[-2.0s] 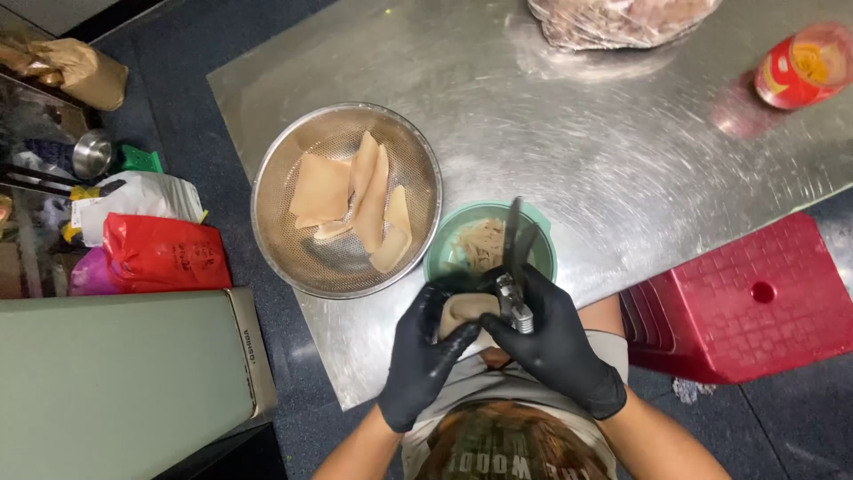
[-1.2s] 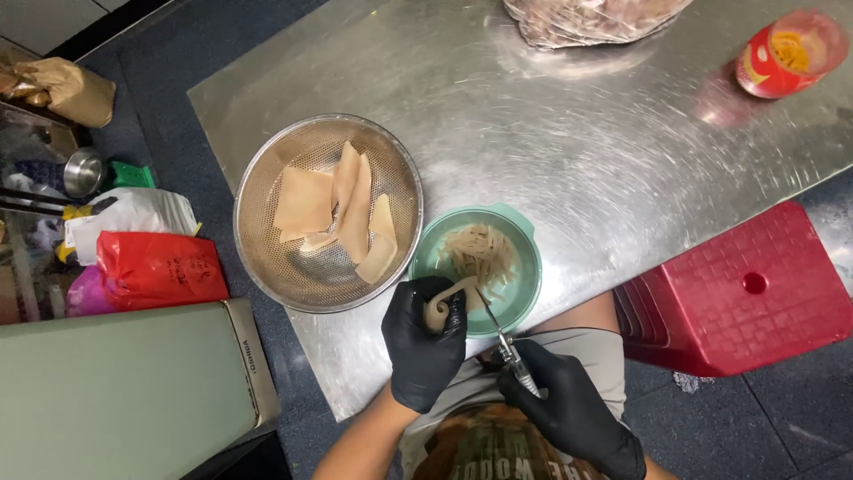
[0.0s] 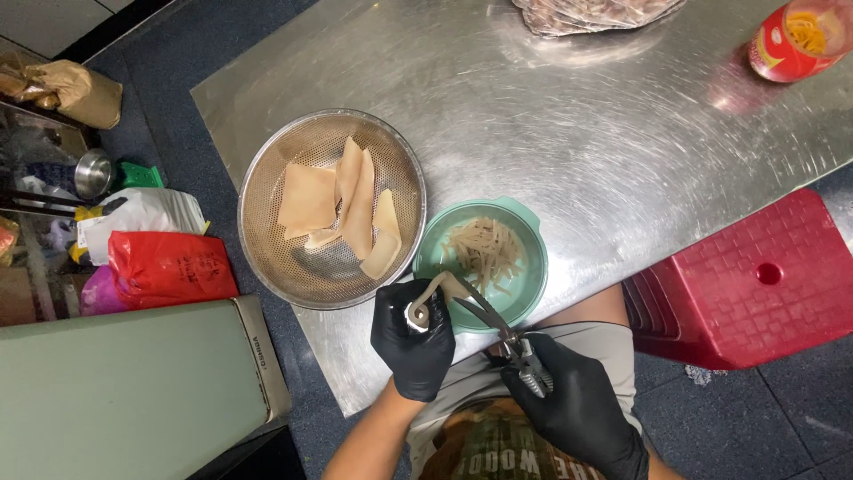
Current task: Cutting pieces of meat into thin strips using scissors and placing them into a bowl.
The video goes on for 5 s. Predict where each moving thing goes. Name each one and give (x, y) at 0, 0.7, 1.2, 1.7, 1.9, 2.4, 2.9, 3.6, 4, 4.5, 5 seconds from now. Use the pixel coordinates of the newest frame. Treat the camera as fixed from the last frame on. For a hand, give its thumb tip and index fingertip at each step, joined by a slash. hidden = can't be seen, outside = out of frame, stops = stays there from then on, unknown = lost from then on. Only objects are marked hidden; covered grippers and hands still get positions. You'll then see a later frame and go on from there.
curled sheet of pale pork skin: (435, 296) (437, 292) (445, 298) (449, 298) (449, 297) (449, 297) (449, 294) (445, 278) (463, 305) (444, 286) (447, 295)
left hand: (433, 284)/(427, 287) (435, 286)/(436, 294) (443, 293)/(443, 291) (449, 292)/(452, 294) (448, 287)/(447, 297) (452, 290)/(449, 300) (451, 288)/(444, 302) (442, 274)/(440, 283) (463, 298)/(456, 313) (438, 282)/(439, 283) (445, 291)/(449, 290)
right hand: (509, 371)/(502, 348) (512, 377)/(512, 366) (509, 382)/(508, 369) (511, 375)/(508, 360) (511, 375)/(501, 353) (508, 371)/(493, 351) (510, 369)/(499, 357) (518, 380)/(510, 361) (505, 365)/(497, 349) stops

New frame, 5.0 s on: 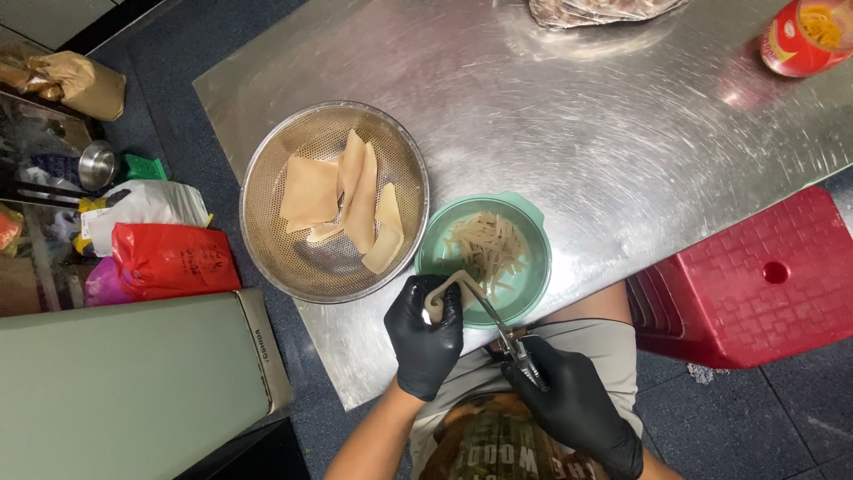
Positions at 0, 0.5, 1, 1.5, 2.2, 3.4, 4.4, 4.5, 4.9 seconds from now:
curled sheet of pale pork skin: (449, 291) (459, 297) (463, 302) (446, 279) (453, 290) (449, 284) (455, 290) (458, 294) (460, 298)
left hand: (447, 286)/(451, 285) (461, 287)/(460, 296) (473, 298)/(466, 302) (446, 272)/(449, 275) (453, 283)/(455, 290) (446, 283)/(451, 286) (459, 284)/(458, 295) (464, 290)/(462, 299) (470, 298)/(464, 304)

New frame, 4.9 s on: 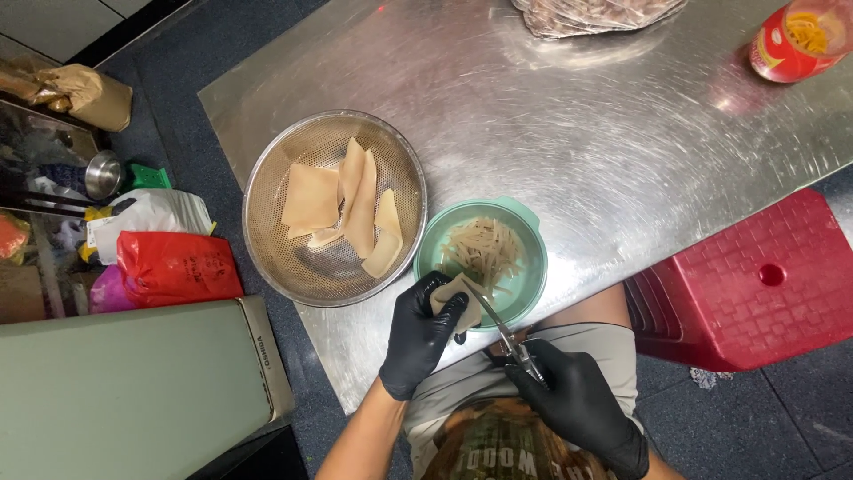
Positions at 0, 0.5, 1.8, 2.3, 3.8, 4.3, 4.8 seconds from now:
curled sheet of pale pork skin: (457, 300) (459, 300) (450, 288) (447, 289) (446, 284) (448, 286) (455, 293)
left hand: (467, 299)/(461, 306) (463, 301)/(468, 291) (452, 285)/(456, 282) (453, 287)/(459, 281) (449, 284)/(452, 283) (458, 286)/(470, 289) (464, 292)/(466, 296)

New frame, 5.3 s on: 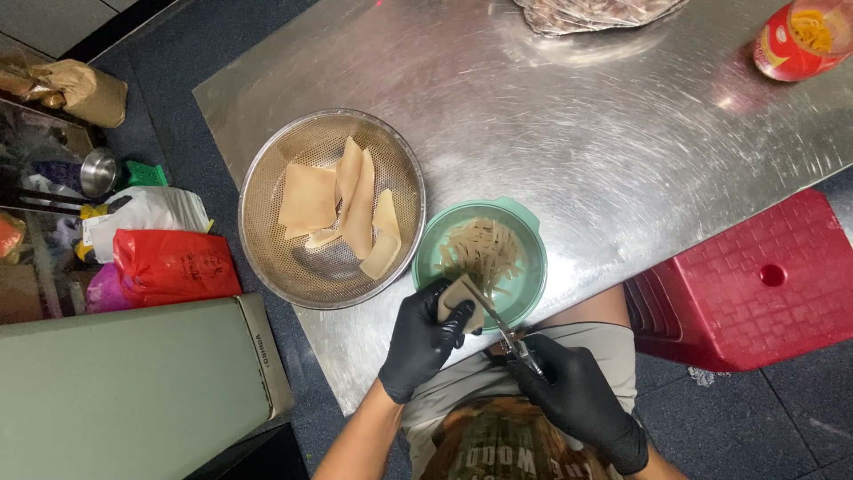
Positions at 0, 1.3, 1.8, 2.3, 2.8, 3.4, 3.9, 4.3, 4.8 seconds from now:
metal kitchen scissors: (508, 336) (511, 336) (548, 326) (523, 294) (509, 293) (512, 347) stops
curled sheet of pale pork skin: (461, 301) (447, 288) (498, 382) (477, 339) (444, 312) (459, 300) (453, 299) (458, 301) (454, 295)
left hand: (470, 305)/(477, 288) (450, 292)/(451, 284) (503, 358)/(511, 358) (455, 359)/(464, 303) (437, 309)/(440, 307) (457, 299)/(459, 285) (455, 295)/(454, 282) (462, 299)/(460, 284) (455, 293)/(456, 280)
right hand: (512, 362)/(506, 356) (509, 365)/(490, 350) (523, 372)/(517, 351) (493, 336)/(510, 327) (497, 339)/(481, 309) (510, 384)/(495, 360) stops

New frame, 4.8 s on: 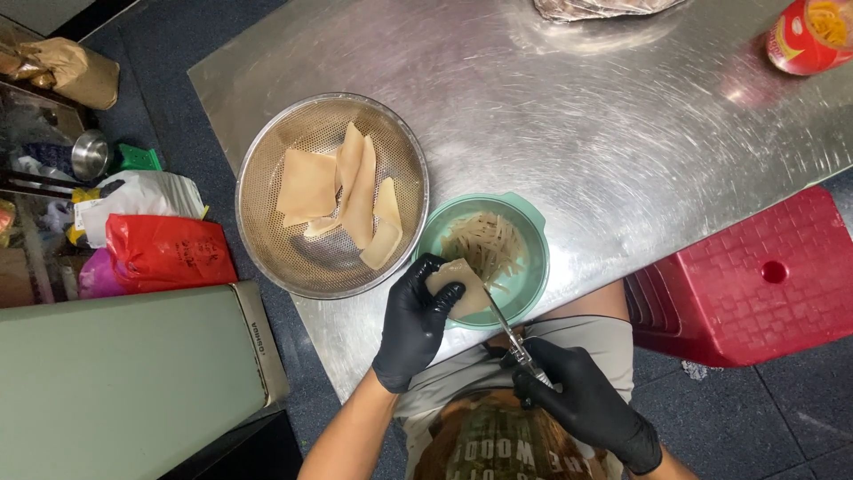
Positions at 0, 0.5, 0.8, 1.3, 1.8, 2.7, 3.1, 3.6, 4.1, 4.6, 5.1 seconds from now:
curled sheet of pale pork skin: (457, 287) (455, 287) (469, 298) (473, 302) (463, 290) (459, 287) (471, 297) (473, 309) (465, 295) stops
left hand: (459, 285)/(459, 271) (458, 285)/(460, 264) (472, 294)/(472, 282) (478, 299)/(480, 282) (463, 289)/(462, 269) (462, 286)/(459, 274) (476, 293)/(472, 286) (481, 306)/(477, 293) (473, 296)/(469, 266) (465, 289)/(463, 275) (467, 295)/(463, 276)
right hand: (514, 374)/(496, 352) (514, 374)/(503, 361) (514, 367)/(502, 354) (516, 364)/(498, 352) (523, 359)/(507, 363) (516, 370)/(496, 354) (517, 364)/(497, 347) (516, 359)/(514, 367) (518, 358)/(514, 360) (521, 367)/(514, 370) (519, 368)/(494, 349)

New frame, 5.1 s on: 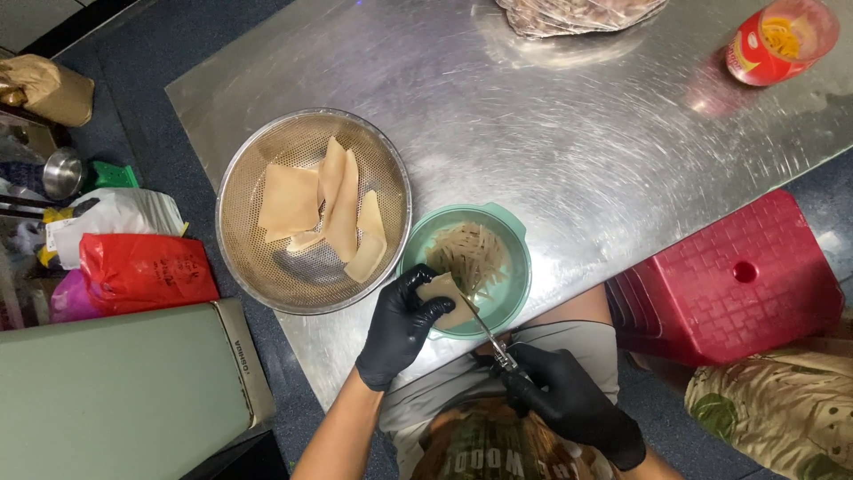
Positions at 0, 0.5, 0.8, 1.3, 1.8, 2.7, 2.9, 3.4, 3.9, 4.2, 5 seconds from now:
metal kitchen scissors: (496, 345) (495, 345) (495, 345) (496, 343) (494, 342) (547, 316) (541, 312) (562, 323) (531, 314) (521, 321) (524, 316)
curled sheet of pale pork skin: (445, 299) (445, 300) (449, 307) (452, 310) (454, 314) (456, 309) (503, 360) (486, 339) (475, 348) (469, 338) (462, 338)
left hand: (451, 304)/(446, 285) (452, 305)/(448, 282) (456, 308)/(454, 281) (449, 299)/(458, 286) (457, 303)/(463, 294) (447, 307)/(446, 312) (486, 374)/(497, 380) (483, 339)/(483, 320) (489, 331)/(496, 327) (461, 316)/(472, 324) (470, 335)/(470, 327)
right hand: (504, 375)/(479, 356) (501, 374)/(488, 370) (499, 376)/(486, 366) (501, 368)/(491, 374) (498, 367)/(483, 359) (513, 343)/(508, 356) (510, 346)/(491, 325) (501, 344)/(517, 357) (500, 339)/(505, 336) (485, 347)/(492, 331) (487, 343)/(496, 330)

